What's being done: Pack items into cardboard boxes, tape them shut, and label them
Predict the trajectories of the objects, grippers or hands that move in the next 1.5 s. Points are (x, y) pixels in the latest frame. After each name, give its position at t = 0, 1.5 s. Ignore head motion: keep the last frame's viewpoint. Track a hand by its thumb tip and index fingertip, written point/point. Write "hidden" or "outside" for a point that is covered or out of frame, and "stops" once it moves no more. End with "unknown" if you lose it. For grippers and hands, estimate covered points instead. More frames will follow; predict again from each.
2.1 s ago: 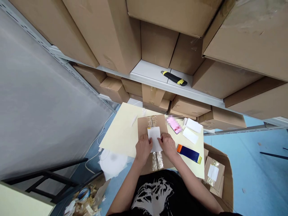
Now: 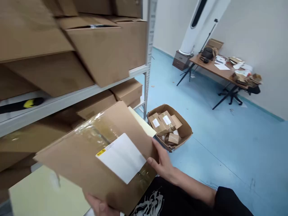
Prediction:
taped cardboard box: (99, 159) (185, 129)
white shipping label: (122, 158) (186, 129)
left hand: (105, 196)/(88, 177) (163, 153)/(160, 150)

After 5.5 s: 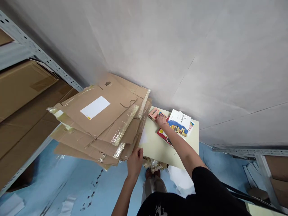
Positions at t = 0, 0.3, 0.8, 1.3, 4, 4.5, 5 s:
small pink book with tree cover: (156, 114) (156, 117) (157, 138) (237, 184) hidden outside outside
white foam wrap sheet: hidden hidden hidden hidden (188, 167) (188, 175) (223, 206)
left hand: (141, 150)/(142, 154) (151, 135)/(153, 137) (156, 137)/(155, 135) (234, 175)/(225, 175) (180, 178)/(179, 179) (182, 178)/(181, 177) (215, 196)/(216, 203)
right hand: (156, 120)/(157, 116) (158, 117)/(159, 114) (164, 138)/(165, 130) (255, 201)/(240, 196) unknown

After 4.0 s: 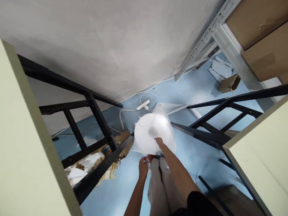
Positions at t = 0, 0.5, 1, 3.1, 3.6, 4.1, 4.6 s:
white foam wrap sheet: (153, 133) (154, 144) outside outside outside outside outside
left hand: (146, 158)/(148, 159) (146, 160)/(145, 159) outside outside (287, 155)/(272, 145) outside outside

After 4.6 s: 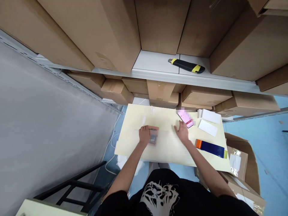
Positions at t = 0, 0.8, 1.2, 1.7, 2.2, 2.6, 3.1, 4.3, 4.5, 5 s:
small pink book with tree cover: (152, 136) (153, 130) (152, 137) (148, 143) (172, 146) (174, 145) (171, 145) (165, 148) (158, 144) (158, 144)
white foam wrap sheet: (162, 146) (162, 146) (162, 146) (162, 146) (157, 143) (162, 142) (156, 141) stops
left hand: (148, 131)/(148, 128) (155, 125)/(154, 123) (155, 130)/(154, 127) (148, 136)/(149, 134) (173, 140)/(174, 138) (174, 140)/(176, 133) (166, 146)/(169, 143) (163, 147)/(165, 144) (154, 142)/(157, 144) (151, 144)/(152, 141)
right hand: (174, 126)/(179, 120) (159, 150)/(163, 140) (160, 144)/(162, 136) (171, 145)/(170, 137) (185, 154)/(194, 153) (190, 153)/(189, 154) (172, 160)/(170, 156) (167, 145)/(168, 142) (155, 143)/(158, 139) (162, 147)/(164, 143)

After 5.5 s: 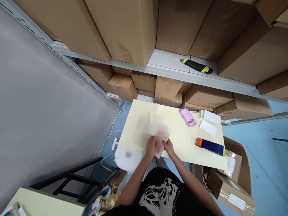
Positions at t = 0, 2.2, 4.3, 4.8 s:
small pink book with tree cover: (161, 140) (144, 115) hidden hidden
white foam wrap sheet: (161, 139) (144, 113) hidden hidden
left hand: (155, 142)/(157, 137) (139, 115)/(138, 113) unknown
right hand: (163, 140)/(163, 140) (163, 126)/(159, 124) unknown

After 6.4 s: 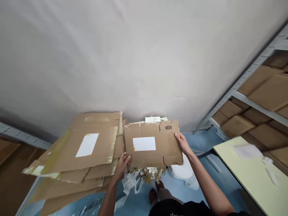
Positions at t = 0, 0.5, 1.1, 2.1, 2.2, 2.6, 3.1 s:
flattened cardboard box with white label: (153, 145) (202, 161) outside outside outside outside outside
left hand: (129, 155)/(128, 153) (169, 144)/(166, 139) (255, 164)/(245, 160) (270, 154)/(265, 156) (270, 156)/(265, 159) (278, 165)/(274, 164) outside/(287, 168)
right hand: (175, 134)/(171, 133) (220, 160)/(212, 158) outside outside unknown

